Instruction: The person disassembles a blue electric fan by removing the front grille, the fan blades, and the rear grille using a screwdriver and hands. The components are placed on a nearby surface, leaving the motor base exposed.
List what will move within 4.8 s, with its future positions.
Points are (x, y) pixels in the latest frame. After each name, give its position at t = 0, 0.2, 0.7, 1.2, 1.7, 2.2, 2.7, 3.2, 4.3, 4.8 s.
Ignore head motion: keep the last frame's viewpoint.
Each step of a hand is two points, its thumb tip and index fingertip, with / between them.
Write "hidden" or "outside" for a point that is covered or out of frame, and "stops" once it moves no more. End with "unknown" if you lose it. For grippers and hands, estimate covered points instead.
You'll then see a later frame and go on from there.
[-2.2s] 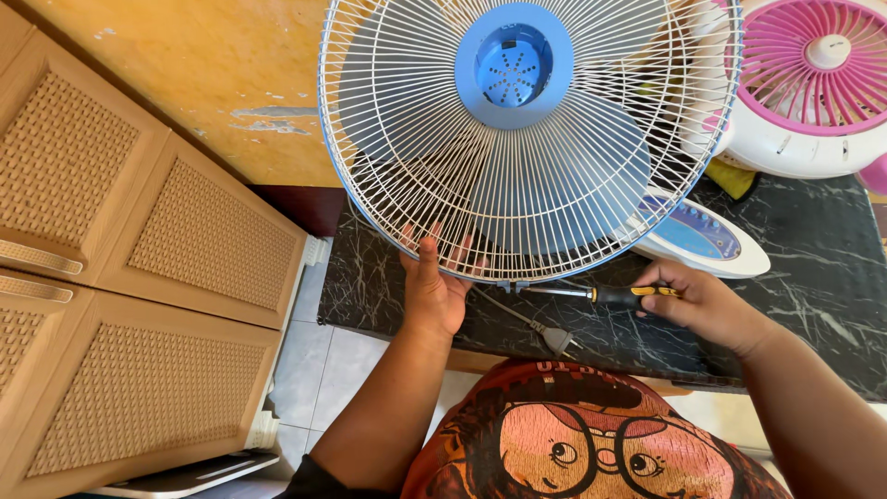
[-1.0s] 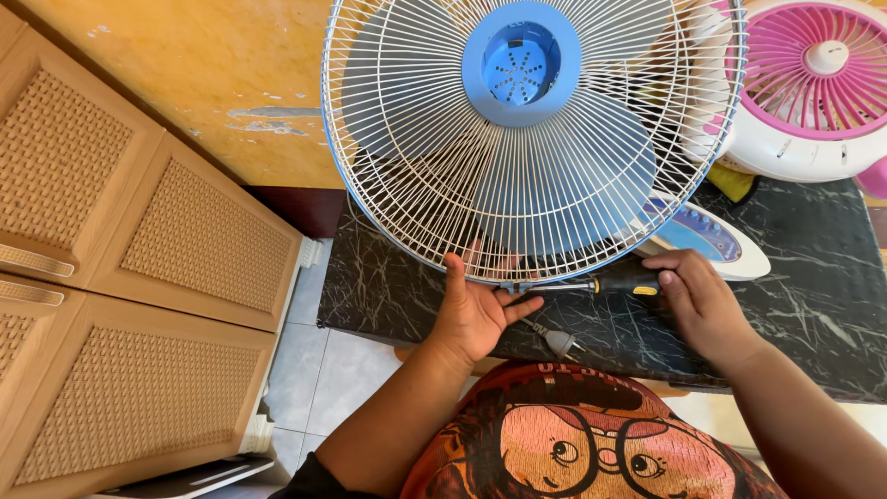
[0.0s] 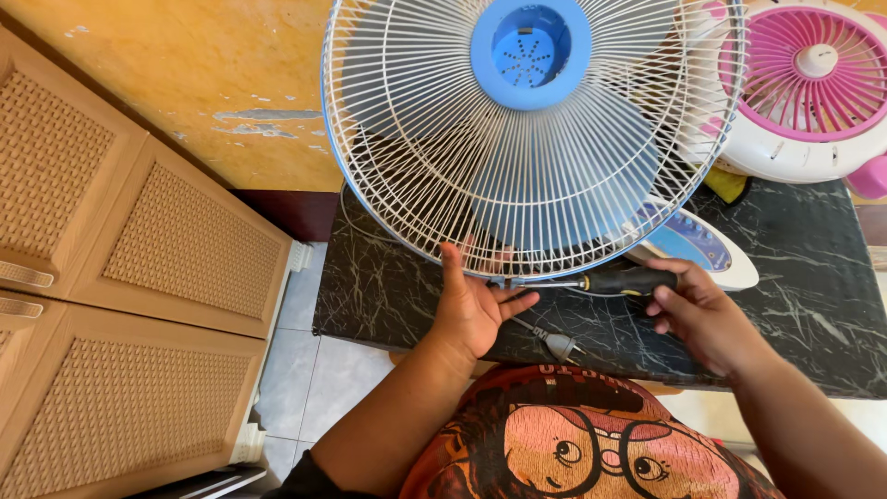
black and yellow screwdriver: (599, 283) (597, 285) (602, 289) (585, 285) (592, 287) (595, 286) (601, 290) (600, 288) (593, 293) (592, 301)
white wire front grille: (531, 67) (532, 65) (536, 64) (538, 57) (542, 57) (546, 58) (547, 58) (548, 61) (542, 62) (550, 62)
blue round grille cap: (529, 51) (533, 47) (536, 46) (539, 35) (544, 34) (548, 36) (550, 35) (551, 38) (545, 37) (553, 38)
left hand: (440, 248)/(495, 240) (444, 244)/(499, 239) (444, 243)/(501, 236) (454, 243)/(489, 231) (469, 256)/(492, 264) (483, 263)/(499, 275) (492, 266)/(508, 277) (486, 267)/(502, 281) (500, 285)/(503, 286) (502, 286)/(503, 286)
right hand: (663, 292)/(650, 271) (661, 300)/(659, 287) (676, 287)/(647, 274) (652, 293)/(630, 274) (663, 290)/(644, 268) (656, 308)/(651, 297) (673, 278)/(647, 260) (656, 310)/(647, 280) (658, 311)/(647, 269) (656, 292)/(616, 291)

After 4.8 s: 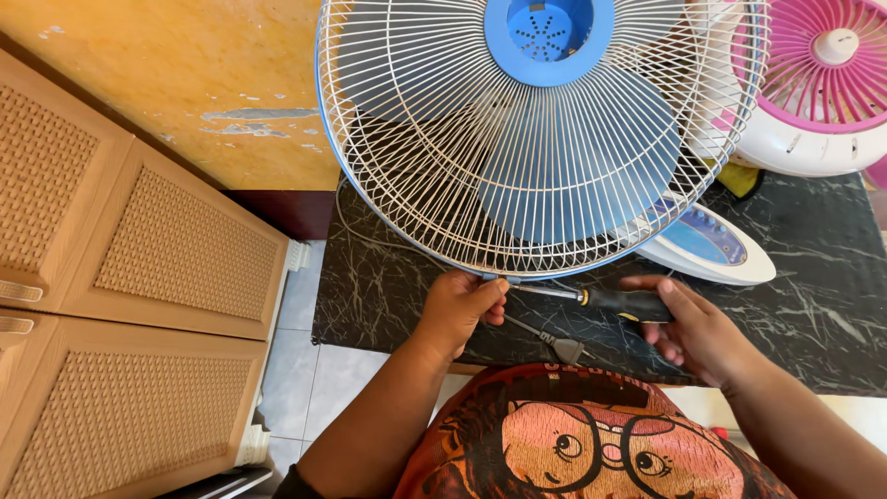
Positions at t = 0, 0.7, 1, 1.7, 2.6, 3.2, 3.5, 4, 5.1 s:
black and yellow screwdriver: (596, 298) (616, 276) (618, 284) (655, 273) stops
blue plastic rim ring: (542, 72) (524, 84) (502, 110) (511, 115) (525, 145) (602, 145) (642, 140) outside outside
white wire front grille: (546, 51) (519, 66) (479, 121) (491, 136) (514, 148) (501, 128) stops
blue round grille cap: (549, 26) (518, 54) (471, 121) (480, 147) (502, 161) (497, 139) stops
blue three-blade propeller: (543, 76) (520, 86) (498, 114) (505, 124) (514, 133) stops
fan body with rear grille: (590, 146) (578, 147) (571, 162) stops
left hand: (503, 283)/(504, 283) (437, 267)/(426, 249) (382, 265)/(384, 259) (357, 248)/(356, 233) (327, 247)/(343, 216) (334, 269)/(350, 236) (355, 288)/(344, 245) (677, 393)/(684, 339) outside/(872, 365)
right hand: (660, 286)/(619, 285) (641, 295)/(639, 265) (634, 286)/(638, 261) (669, 149)/(726, 78) (713, 170)/(722, 143) (782, 232)/(782, 218) (813, 258)/(809, 243) outside outside

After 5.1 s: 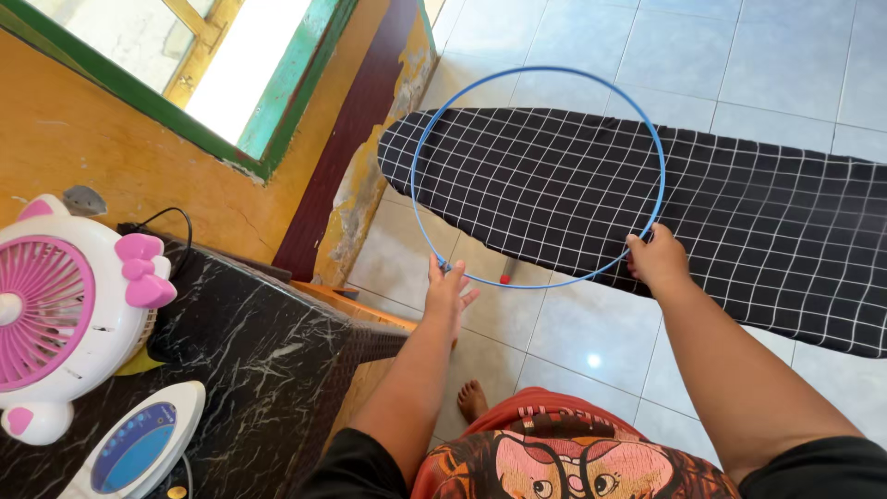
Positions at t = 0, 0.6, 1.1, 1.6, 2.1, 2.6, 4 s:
blue plastic rim ring: (538, 177) (526, 206) stops
left hand: (460, 265)/(434, 257) (453, 299)/(420, 277) outside outside outside outside outside
right hand: (630, 237)/(646, 232) (609, 249)/(608, 229) (221, 393)/(210, 372) (61, 478)/(67, 447) (58, 447)/(72, 437) outside/(29, 476) (798, 330)/(742, 376)

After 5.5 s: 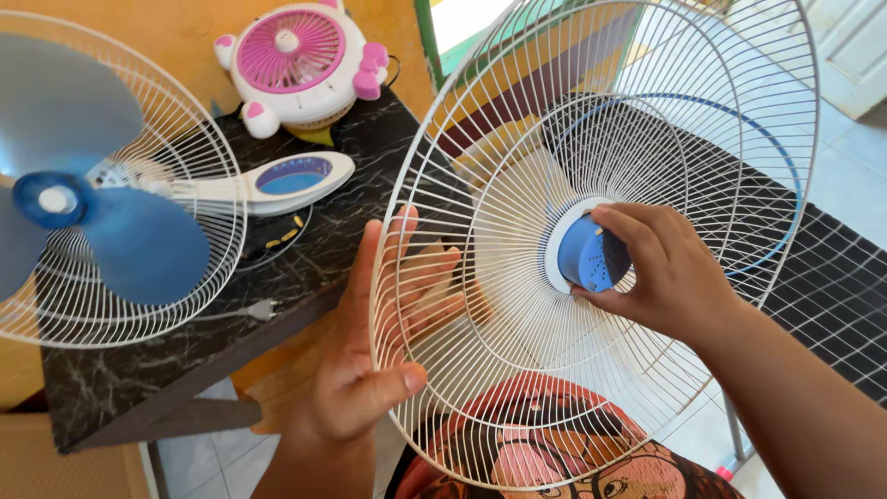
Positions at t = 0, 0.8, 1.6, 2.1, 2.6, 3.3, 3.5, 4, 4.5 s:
white wire front grille: (589, 247) (596, 116) (678, 83) (718, 130) (730, 117) (621, 59) (618, 76) (675, 140) (693, 152)
blue round grille cap: (593, 252) (605, 176) (672, 140) (692, 167) (690, 169) (650, 203) (702, 198) (764, 165) (671, 178)
left hand: (416, 370)/(375, 223) (448, 172)/(454, 75) (543, 93)/(565, 18) (583, 124)/(579, 94) (574, 147)/(564, 126) (476, 139)/(469, 126) (483, 147)/(473, 135) (550, 173)/(541, 154) (558, 183)/(541, 164)
right hand: (578, 294)/(598, 212) (598, 217)/(610, 137) (651, 176)/(683, 103) (688, 198)/(684, 142) (741, 169)/(748, 134) (643, 227)/(652, 181) (699, 208)/(719, 178) (754, 179)/(789, 145) (667, 199)/(675, 162)

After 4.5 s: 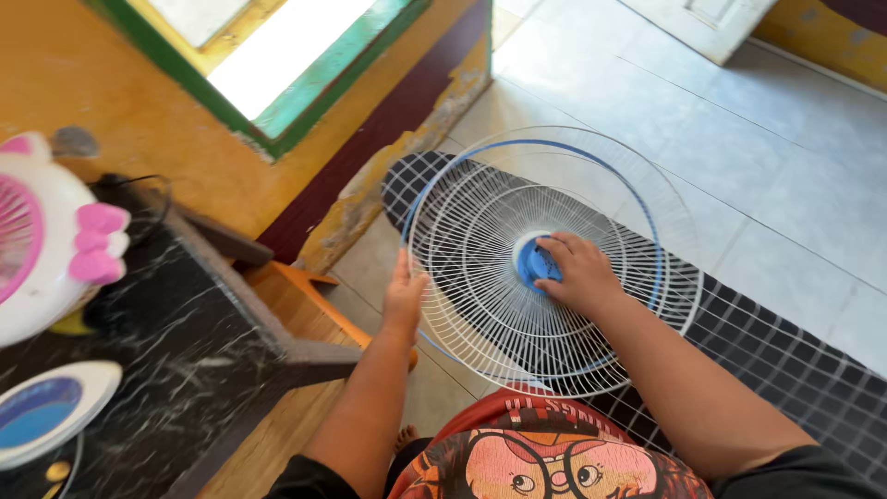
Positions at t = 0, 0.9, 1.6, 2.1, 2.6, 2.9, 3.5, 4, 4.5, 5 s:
white wire front grille: (549, 262) (361, 453) hidden hidden hidden hidden hidden hidden hidden hidden
left hand: (424, 277)/(405, 249) outside/(120, 496) outside outside outside outside outside outside outside outside
right hand: (539, 288)/(542, 244) (203, 494)/outside outside outside outside outside outside outside outside outside

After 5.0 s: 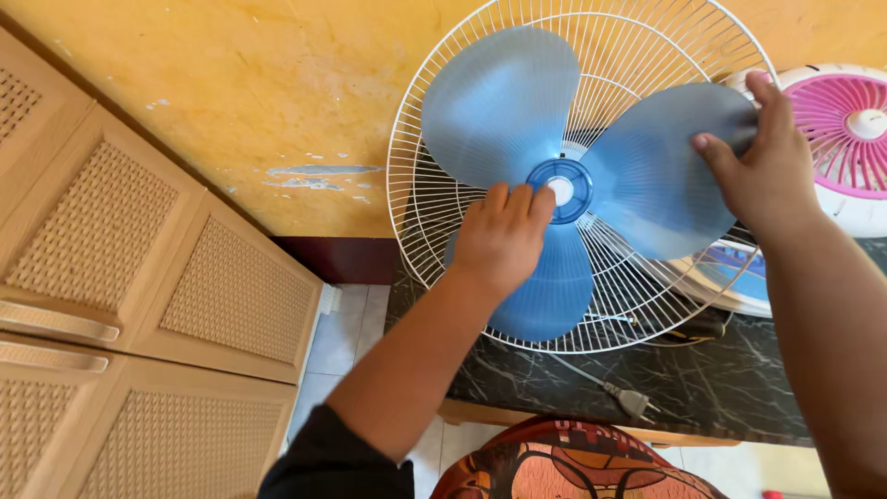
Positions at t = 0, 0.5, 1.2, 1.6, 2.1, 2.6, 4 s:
left hand: (539, 208)/(538, 202) (553, 194)/(553, 184) (551, 206)/(532, 193) (555, 203)/(524, 196) (560, 194)/(522, 194) (560, 199)/(526, 197) (497, 215)/(474, 191)
right hand: (695, 146)/(758, 82) (704, 189)/(753, 145) (718, 193)/(727, 177) (714, 201)/(723, 188) (710, 199)/(731, 210) (717, 201)/(728, 199) (617, 217)/(624, 189)

